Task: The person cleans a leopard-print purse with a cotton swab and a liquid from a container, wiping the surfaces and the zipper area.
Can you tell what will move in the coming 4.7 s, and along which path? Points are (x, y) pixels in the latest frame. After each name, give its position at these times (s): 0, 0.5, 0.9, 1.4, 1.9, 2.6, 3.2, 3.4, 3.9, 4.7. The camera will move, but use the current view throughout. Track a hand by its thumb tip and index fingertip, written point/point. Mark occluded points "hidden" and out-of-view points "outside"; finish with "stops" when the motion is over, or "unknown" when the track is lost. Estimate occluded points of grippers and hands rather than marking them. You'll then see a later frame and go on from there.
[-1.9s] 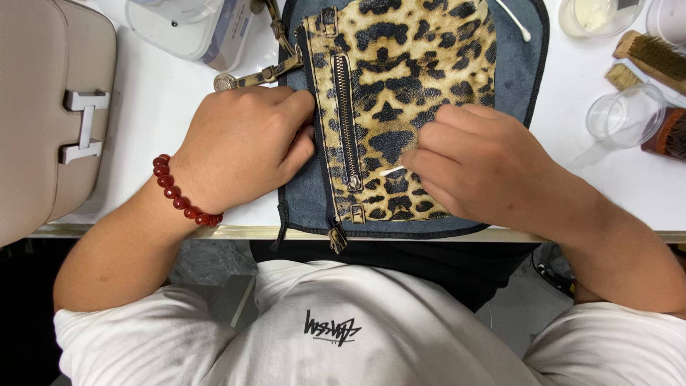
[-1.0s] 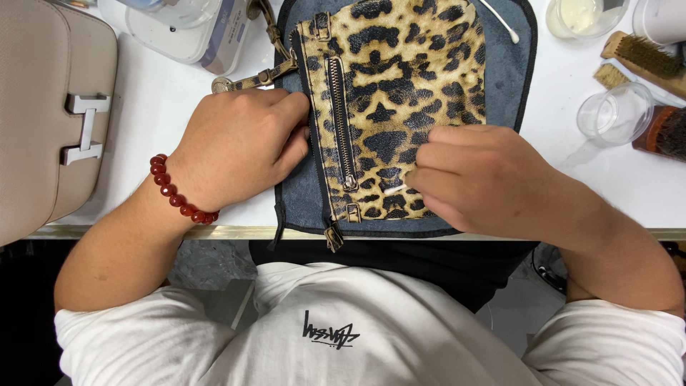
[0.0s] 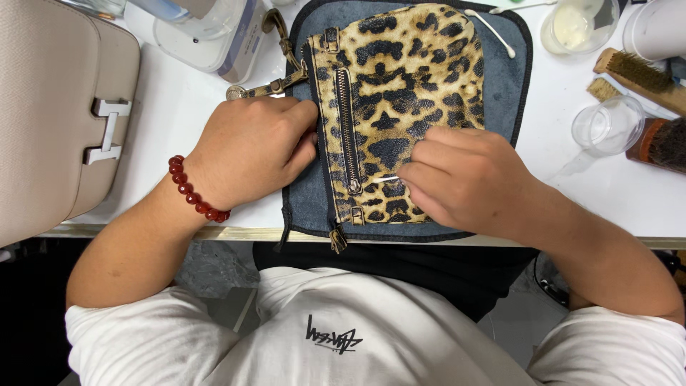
white cotton swab: (390, 179) (383, 159) (385, 180) (396, 164) (403, 162) (401, 161) (404, 155) (402, 162) (397, 191) (409, 170)
left hand: (311, 139)/(301, 130) (311, 136)/(300, 128) (310, 130)/(300, 121) (307, 128)/(302, 116) (306, 126)/(298, 118) (306, 126)/(300, 118) (306, 125)/(298, 116) (306, 124)/(300, 116) (305, 126)/(299, 117) (304, 134)/(298, 124)
right hand: (410, 184)/(408, 176) (406, 168)/(407, 162) (412, 191)/(411, 184) (420, 173)/(422, 168) (426, 169)/(433, 166) (422, 184)/(429, 179) (427, 162)/(432, 160) (422, 173)/(425, 168) (421, 197)/(422, 194) (433, 177)/(433, 171)

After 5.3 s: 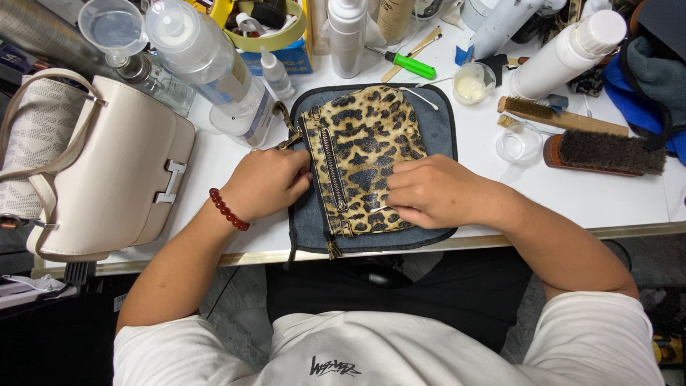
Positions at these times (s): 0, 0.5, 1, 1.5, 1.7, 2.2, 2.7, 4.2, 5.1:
white cotton swab: (381, 209) (383, 188) (375, 210) (381, 195) (376, 212) (382, 193) (379, 188) (411, 202) (424, 183)
left hand: (306, 177)/(300, 172) (306, 176)/(301, 171) (305, 177)/(299, 173) (305, 177)/(299, 173) (305, 176)/(299, 172) (304, 178)/(298, 174) (305, 178)/(299, 174) (331, 258)/(313, 213) (311, 238)/(305, 218)
right hand: (398, 211)/(400, 205) (398, 192)/(400, 186) (395, 212)/(397, 208) (401, 199)/(402, 194) (397, 215)/(398, 210) (401, 196)/(400, 192) (397, 193)/(401, 188) (422, 207)/(422, 203) (434, 188)/(436, 185)

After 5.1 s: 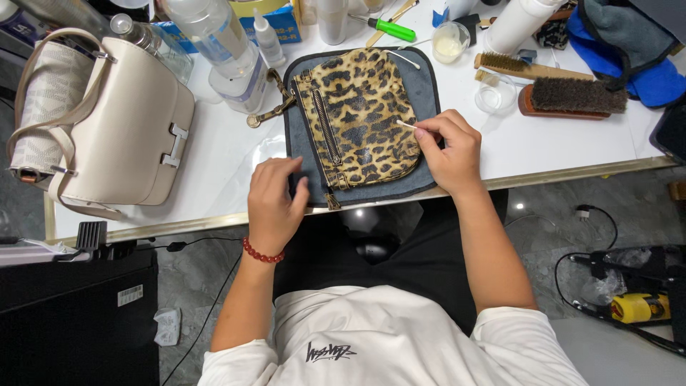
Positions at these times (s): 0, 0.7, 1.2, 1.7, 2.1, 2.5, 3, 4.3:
white cotton swab: (408, 125) (404, 129) (404, 129) (403, 131) (404, 134) (386, 160) (375, 146) (379, 158)
left hand: (305, 179)/(299, 158) (341, 298)/(316, 311) (358, 294)/(320, 304) (371, 300)/(319, 309) (345, 212)/(301, 216) (305, 172)/(289, 140) (328, 192)/(307, 145) (326, 193)/(312, 173)
right hand: (418, 129)/(419, 126) (412, 133)/(413, 129) (413, 133)/(414, 129) (412, 134)/(413, 130) (414, 135)/(415, 131) (396, 166)/(396, 164) (384, 152)/(384, 152) (388, 162)/(389, 164)

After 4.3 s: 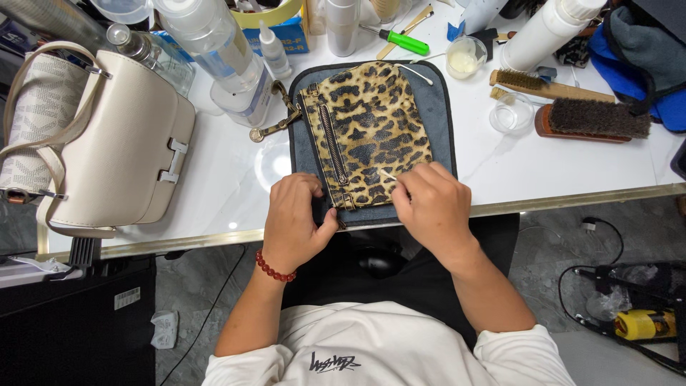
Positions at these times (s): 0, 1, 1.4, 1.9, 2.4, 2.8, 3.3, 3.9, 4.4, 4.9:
white cotton swab: (390, 176) (383, 194) (386, 194) (372, 200) (372, 182) (375, 162) (370, 166) (365, 169) (364, 181) (373, 188)
right hand: (399, 181)/(400, 183) (394, 204)/(396, 205) (398, 205)/(398, 204) (385, 213)/(383, 210) (386, 187)/(386, 187) (396, 161)/(393, 161) (390, 165)/(385, 161) (383, 176)/(377, 166) (381, 183)/(377, 176) (394, 189)/(390, 182)

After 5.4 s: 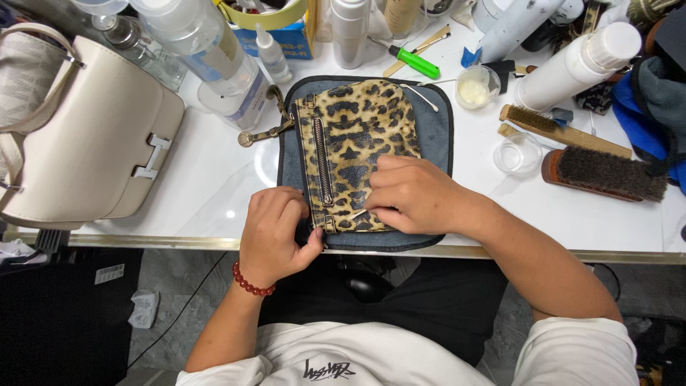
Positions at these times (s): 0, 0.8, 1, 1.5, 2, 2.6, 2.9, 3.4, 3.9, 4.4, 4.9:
white cotton swab: (360, 212) (355, 214) (353, 212) (382, 228) (380, 238) (381, 236) (385, 233) (382, 234) (393, 228) (386, 232) (379, 233)
left hand: (319, 230)/(301, 217) (310, 232)/(293, 218) (310, 224)/(292, 211) (336, 240)/(318, 229) stops
right hand: (375, 214)/(373, 208) (368, 214)/(367, 209) (371, 212)/(367, 205) (397, 221)/(395, 219) (394, 230)/(391, 225) (392, 232)/(391, 230) (397, 226)/(400, 226) (399, 230)/(399, 229) (401, 224)/(405, 224) (398, 227)/(402, 227) (389, 230)/(390, 229)

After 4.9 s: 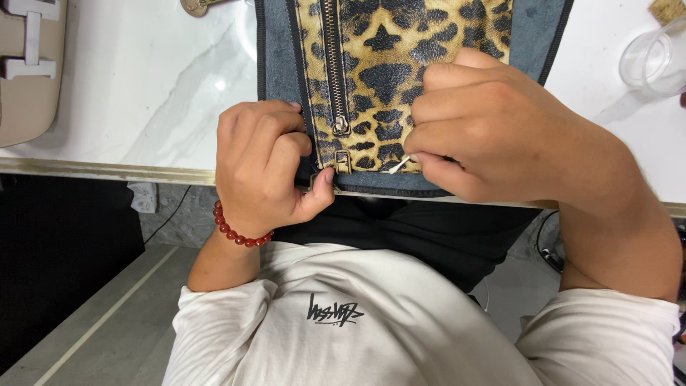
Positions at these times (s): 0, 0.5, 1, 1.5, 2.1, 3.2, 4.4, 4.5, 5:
white cotton swab: (400, 164) (381, 163) (376, 157) (375, 159) (379, 156) (363, 147) (370, 116) (365, 139) (369, 137)
left hand: (336, 165)/(302, 148) (335, 165)/(302, 145) (332, 166)/(302, 145) (332, 166)/(301, 146) (331, 165)/(296, 150) (323, 154)/(296, 138) stops
right hand: (417, 160)/(420, 160) (398, 156)/(395, 151) (398, 156)/(394, 146) (397, 156)/(392, 149) (402, 153)/(399, 147) (387, 145)/(387, 140) (394, 123)/(394, 114) (391, 139)/(395, 133) (400, 132)/(396, 125)

